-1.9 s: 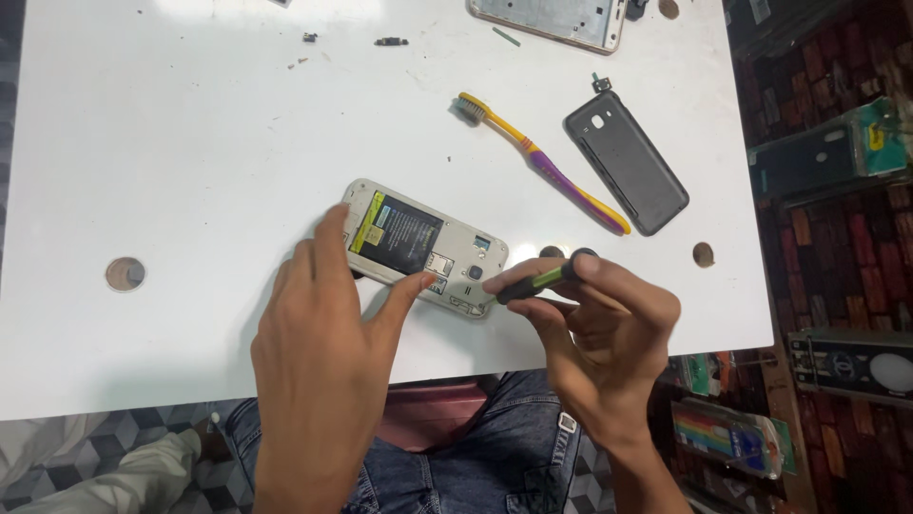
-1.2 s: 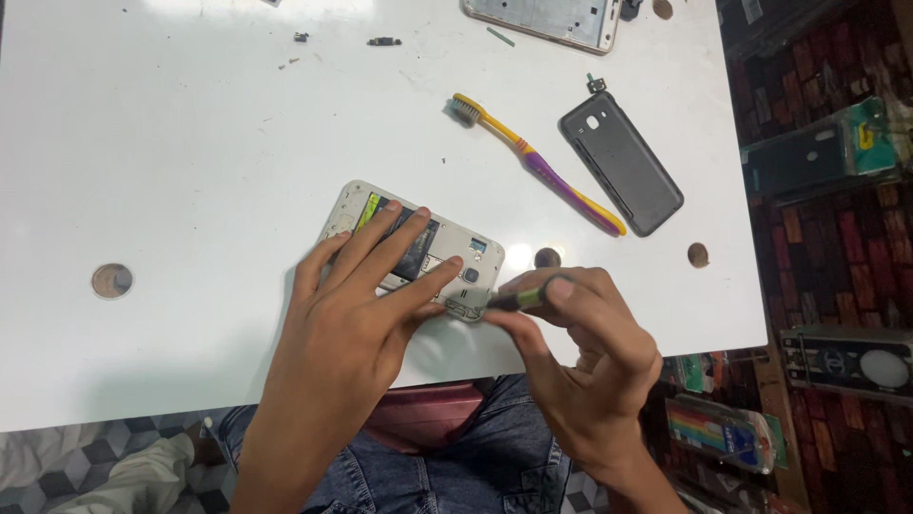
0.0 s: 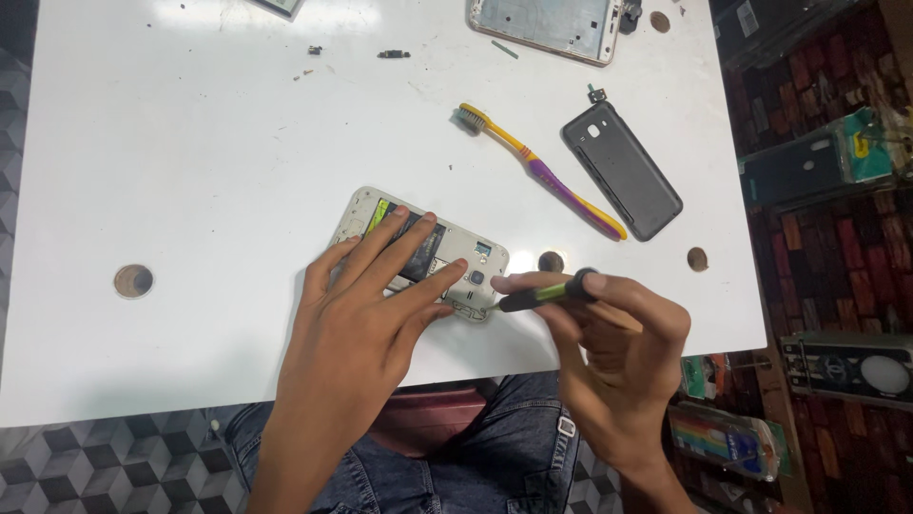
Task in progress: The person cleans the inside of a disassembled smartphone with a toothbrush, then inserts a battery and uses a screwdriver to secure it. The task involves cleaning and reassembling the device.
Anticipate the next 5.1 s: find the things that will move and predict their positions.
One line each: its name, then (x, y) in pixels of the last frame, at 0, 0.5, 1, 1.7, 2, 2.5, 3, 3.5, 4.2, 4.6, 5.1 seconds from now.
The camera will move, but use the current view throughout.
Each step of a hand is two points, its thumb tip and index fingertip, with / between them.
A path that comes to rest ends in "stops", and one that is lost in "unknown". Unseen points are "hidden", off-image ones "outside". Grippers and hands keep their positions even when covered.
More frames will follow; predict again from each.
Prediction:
white smartphone with exposed battery: (419, 254) (419, 256) (418, 259) (423, 263) (420, 258) (417, 257) (412, 287) (437, 305) (418, 293) stops
green and black screwdriver: (542, 294) (539, 302) (519, 304) (543, 297) (535, 303) (588, 275) (587, 165) (585, 183) (582, 219) (579, 221) (562, 235)
left hand: (445, 312)/(462, 269) (446, 314)/(463, 271) (440, 319)/(463, 271) (442, 315)/(472, 282) (494, 348)/(496, 321) (491, 345)/(484, 287) (506, 355)/(443, 291) (449, 394)/(461, 323) (434, 357)/(424, 260) stops
right hand: (525, 307)/(582, 260) (511, 338)/(585, 292) (504, 336)/(541, 285) (523, 327)/(585, 276) (522, 322)/(592, 267) (559, 288)/(675, 225) (547, 188)/(664, 130) (551, 215)/(658, 159) (559, 236)/(663, 168) (559, 238)/(659, 170) (541, 253)/(624, 193)

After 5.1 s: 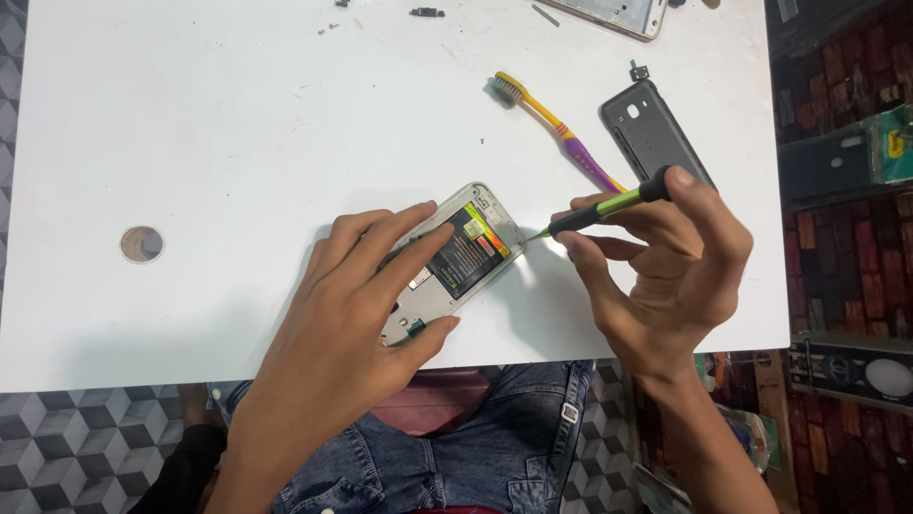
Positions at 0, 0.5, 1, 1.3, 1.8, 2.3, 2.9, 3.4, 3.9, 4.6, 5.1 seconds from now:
white smartphone with exposed battery: (439, 266) (442, 265) (438, 266) (442, 266) (438, 266) (441, 265) (435, 240) (424, 243) stops
green and black screwdriver: (595, 211) (579, 226) (580, 219) (584, 217) (577, 204) (580, 221) (645, 223) (612, 231) (594, 245) (575, 238) (585, 232)
left hand: (450, 335)/(445, 236) (450, 335)/(443, 236) (446, 336)/(445, 235) (446, 332)/(446, 236) (448, 330)/(445, 235) (450, 327)/(451, 237) (437, 318)/(491, 259) (468, 313)/(501, 257) (474, 306)/(502, 261) (471, 308)/(499, 261) (456, 311)/(500, 262)
right hand: (567, 231)/(671, 168) (548, 250)/(630, 198) (533, 248)/(637, 194) (551, 235)/(644, 190) (550, 244)/(636, 210) (554, 240)/(645, 204) (628, 221)/(762, 180) (598, 235)/(703, 195) (541, 257)/(652, 215) (560, 260)/(621, 216) (565, 240)/(627, 193)

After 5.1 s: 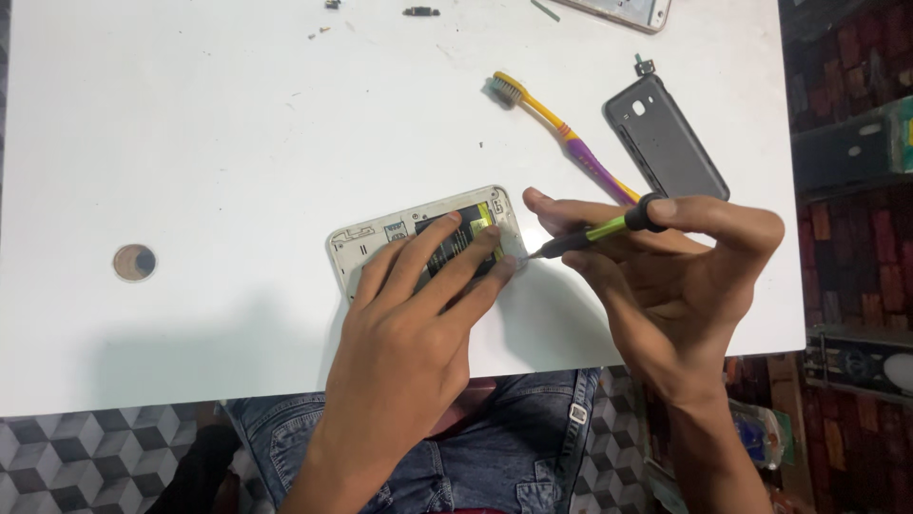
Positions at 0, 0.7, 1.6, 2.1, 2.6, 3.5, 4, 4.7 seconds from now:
green and black screwdriver: (588, 236) (582, 240) (573, 255) (578, 232) (575, 238) (549, 248) (566, 260) (588, 239)
right hand: (568, 243)/(631, 195) (565, 260)/(632, 218) (530, 273)/(652, 216) (539, 256)/(646, 216) (548, 244)/(644, 216) (543, 267)/(593, 225) (516, 261)/(620, 236) (562, 261)/(666, 235)

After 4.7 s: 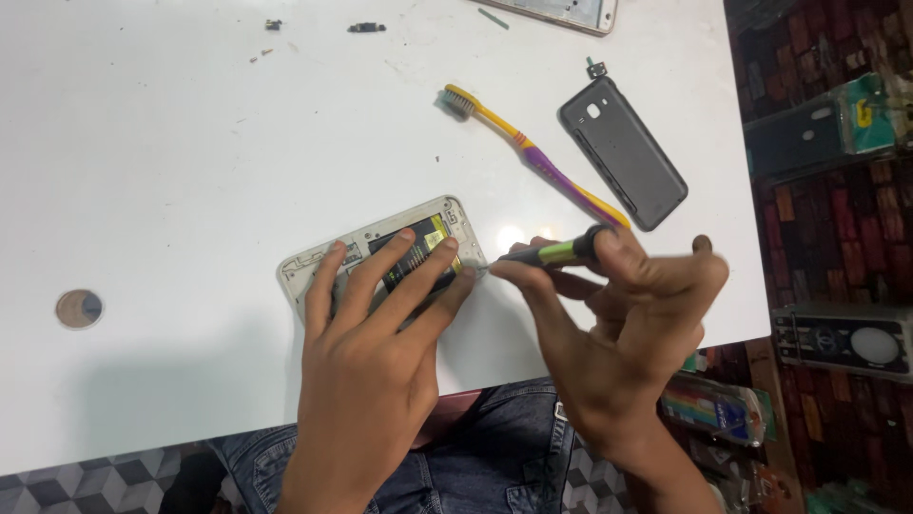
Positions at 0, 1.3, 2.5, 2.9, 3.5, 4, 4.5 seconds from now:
white smartphone with exposed battery: (379, 264) (381, 267) (389, 297) (382, 342) (383, 340) (378, 298) (378, 261)
green and black screwdriver: (546, 254) (527, 272) (579, 158) (525, 124) (519, 127) (582, 203) (554, 255)
tiny dark screw: (437, 158) (437, 158) (437, 158) (437, 158) (440, 179) (455, 247) (467, 301)
left hand: (426, 329)/(470, 271) (421, 332)/(465, 281) (448, 332)/(445, 271) (387, 343)/(408, 275) (363, 345)/(403, 274) (386, 330)/(335, 258) (407, 289)/(308, 253)
right hand: (523, 276)/(619, 247) (498, 275)/(595, 261) (523, 189)/(650, 161) (494, 130)/(612, 99) (488, 141)/(603, 109) (560, 228)/(659, 140) (541, 278)/(623, 202)

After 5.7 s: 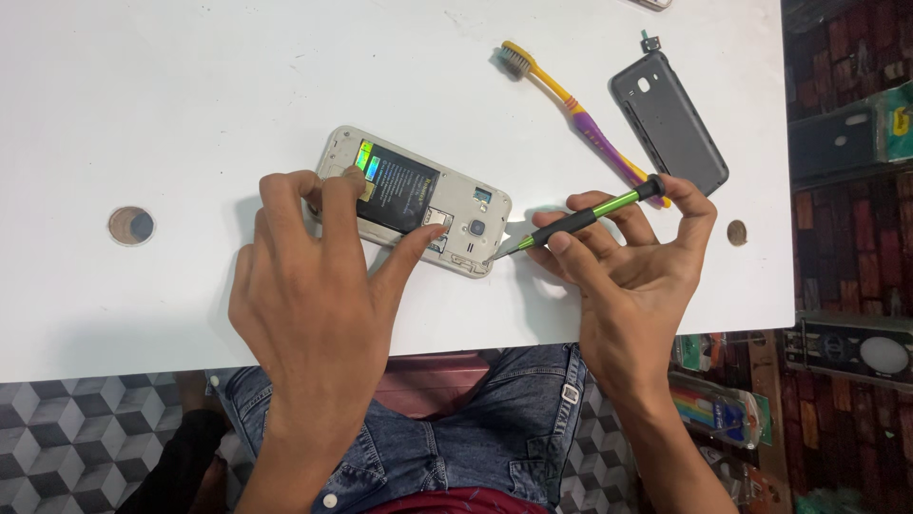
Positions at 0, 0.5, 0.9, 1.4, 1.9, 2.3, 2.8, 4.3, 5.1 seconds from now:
green and black screwdriver: (582, 218) (595, 234) (597, 233) (585, 256) (542, 250) (550, 232) (557, 254) (520, 219) (557, 225)
right hand: (561, 238)/(654, 176) (560, 248)/(675, 210) (563, 248)/(678, 212) (544, 257)/(653, 229) (507, 284)/(614, 226) (507, 273)/(620, 212) (507, 292)/(634, 237) (499, 255)/(571, 203) (525, 260)/(627, 216)

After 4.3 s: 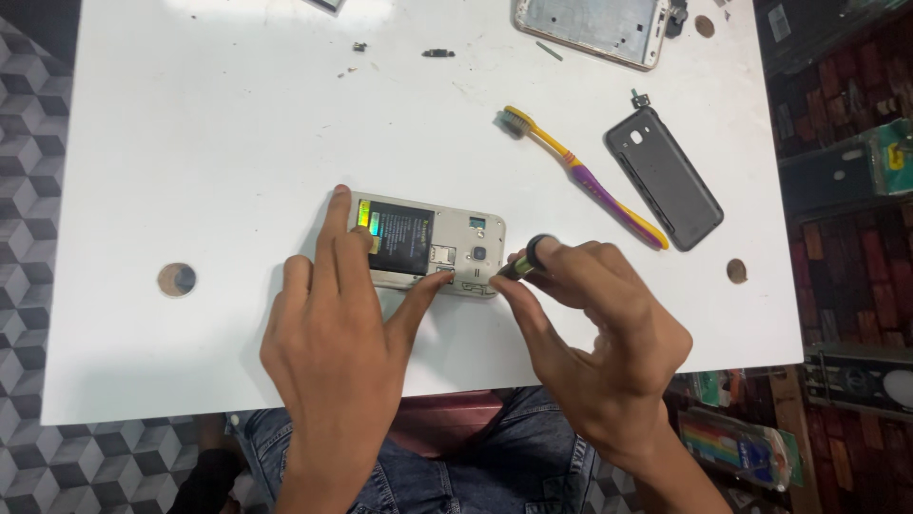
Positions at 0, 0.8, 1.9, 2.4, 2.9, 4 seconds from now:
green and black screwdriver: (522, 263) (556, 267) (566, 265) (565, 278) (562, 257) (583, 260)
left hand: (447, 277)/(359, 235) (446, 278)/(361, 239) (449, 280)/(365, 245) (446, 280)/(359, 235) (441, 277)/(355, 234) (375, 267)/(361, 263)
right hand: (505, 294)/(566, 249) (528, 298)/(616, 259) (538, 289)/(629, 257) (528, 285)/(628, 254) (530, 285)/(623, 251) (542, 270)/(634, 231)

